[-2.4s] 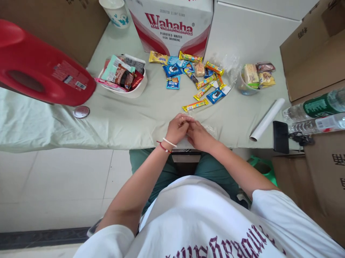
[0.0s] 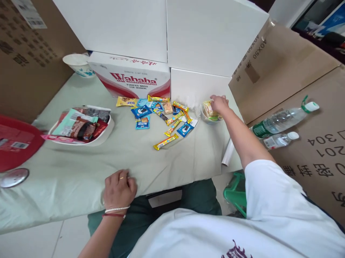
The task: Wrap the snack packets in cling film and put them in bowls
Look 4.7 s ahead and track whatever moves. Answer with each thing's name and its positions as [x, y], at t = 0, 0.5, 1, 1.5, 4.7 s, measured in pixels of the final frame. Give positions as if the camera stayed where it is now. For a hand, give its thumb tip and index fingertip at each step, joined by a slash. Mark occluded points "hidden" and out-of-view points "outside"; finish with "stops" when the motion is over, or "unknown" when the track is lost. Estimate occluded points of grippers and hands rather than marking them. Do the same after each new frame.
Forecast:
yellow snack wrapped in cling film: hidden [209, 108] [221, 110] [220, 108] hidden
clear bowl of wrapped snacks: [211, 113] [211, 113] [221, 115] [226, 113] [231, 87]
pink snack packet: [60, 138] [60, 138] [60, 138] [60, 138] [55, 134]
left hand: [131, 178]/[132, 172] [130, 178]/[131, 172] [130, 178]/[130, 172] [129, 177]/[129, 172] [99, 139]/[98, 140]

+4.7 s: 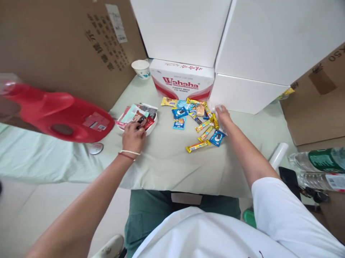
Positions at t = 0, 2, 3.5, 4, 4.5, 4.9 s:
white square bowl: [140, 123] [250, 123] stops
bunch of green and brown snack packets: [138, 115] [183, 122] stops
pink snack packet: [121, 123] [205, 134] stops
sheet of cling film: hidden [229, 122] [204, 200] [207, 198] [205, 193] [207, 181]
left hand: [146, 132]/[145, 133] [234, 135]/[238, 128] [201, 202]/[192, 194] [200, 198]/[193, 181] [188, 174]/[183, 184] [179, 172]/[174, 181]
right hand: [215, 107]/[219, 106] [222, 120]/[223, 116] [208, 193]/[210, 185] [216, 180]/[215, 183] [220, 180]/[217, 171] [231, 174]/[228, 167]

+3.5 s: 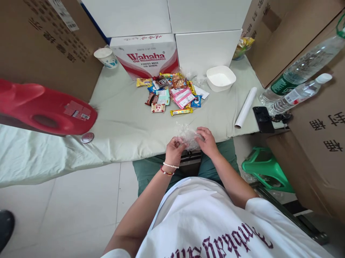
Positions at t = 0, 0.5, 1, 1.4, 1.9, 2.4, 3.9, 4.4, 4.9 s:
pink snack packet: [183, 97] [183, 97] [183, 97] [183, 97] [183, 97] [183, 97] [177, 93] [185, 87] [188, 127]
sheet of cling film: [188, 138] [192, 138] [189, 134] [187, 123] [194, 125] [189, 126] [179, 131] stops
left hand: [189, 144]/[181, 143] [190, 145]/[181, 136] [173, 128]/[172, 138] [168, 133]/[165, 140] [192, 132]/[194, 126] [175, 130]/[173, 121] [173, 133]/[168, 123] unknown
right hand: [194, 137]/[195, 133] [199, 127]/[200, 131] [202, 126]/[200, 123] [206, 114]/[204, 111] [193, 147]/[189, 141] [200, 141]/[193, 136] [186, 99]/[176, 86] [183, 97]/[188, 88] [192, 135]/[191, 124]

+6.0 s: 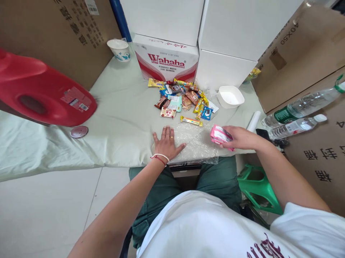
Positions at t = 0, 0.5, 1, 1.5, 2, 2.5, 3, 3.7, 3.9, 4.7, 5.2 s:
pink snack packet: [222, 136] [189, 137] [191, 139] [191, 137] [191, 137] [191, 137] [191, 137] [191, 137] [190, 135] [190, 136] [193, 138]
sheet of cling film: [195, 143] [195, 143] [195, 143] [194, 141] [194, 140] [193, 137] [194, 135] [193, 135] [192, 135] [191, 135] [193, 137]
left hand: [184, 143]/[173, 128] [176, 139]/[173, 127] [173, 137]/[173, 128] [173, 164]/[176, 157] [181, 150]/[180, 135] [173, 132]/[171, 134] [191, 155]/[196, 152] [180, 128]/[174, 117] [183, 123]/[177, 119] [190, 147]/[195, 143] [190, 140]/[194, 135]
right hand: [220, 147]/[221, 138] [192, 146]/[192, 135] [197, 157]/[195, 141] [210, 156]/[203, 154] [208, 134]/[205, 135] [208, 138]/[205, 135] [201, 125]/[201, 114] [195, 114]/[195, 114] [191, 130]/[191, 125] [192, 130]/[189, 131] [189, 121]/[191, 118]

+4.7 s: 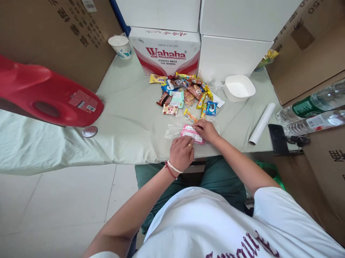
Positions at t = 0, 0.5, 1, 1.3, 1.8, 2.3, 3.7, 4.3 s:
sheet of cling film: [192, 134] [196, 135] [195, 135] [192, 134] [192, 135] [196, 138] [189, 135] [200, 142]
left hand: [191, 147]/[196, 142] [192, 138]/[196, 133] [192, 137]/[196, 133] [191, 137]/[194, 135] [186, 140]/[186, 137] [188, 136]/[192, 133] [176, 129]/[177, 127] [195, 145]/[197, 139]
right hand: [194, 128]/[192, 129] [192, 118]/[194, 115] [192, 116]/[194, 117] [190, 131]/[188, 134] [188, 138]/[183, 135] [189, 157]/[182, 149] [194, 141]/[188, 137] [209, 144]/[214, 137]

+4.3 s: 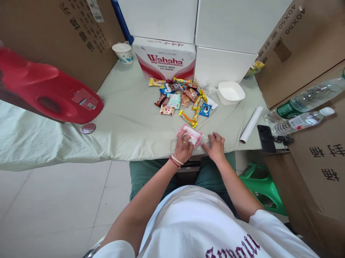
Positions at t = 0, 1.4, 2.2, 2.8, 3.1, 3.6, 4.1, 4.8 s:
pink snack packet: [191, 136] [187, 131] [226, 111] [223, 95] [222, 89] [226, 89] stops
sheet of cling film: [194, 138] [187, 131] [226, 111] [223, 95] [222, 89] [226, 89] stops
sheet of cling film: [211, 89] [211, 89] [211, 89] [211, 89] [211, 89] [210, 97] [195, 137] [194, 135]
left hand: [190, 142]/[192, 135] [177, 136]/[179, 135] [167, 133]/[167, 136] [157, 136]/[158, 137] [157, 137]/[158, 138] [157, 137]/[157, 139] [202, 143]/[192, 135] [176, 142]/[170, 142]
right hand: [203, 142]/[208, 136] [183, 137]/[184, 129] [227, 110]/[232, 105] unknown

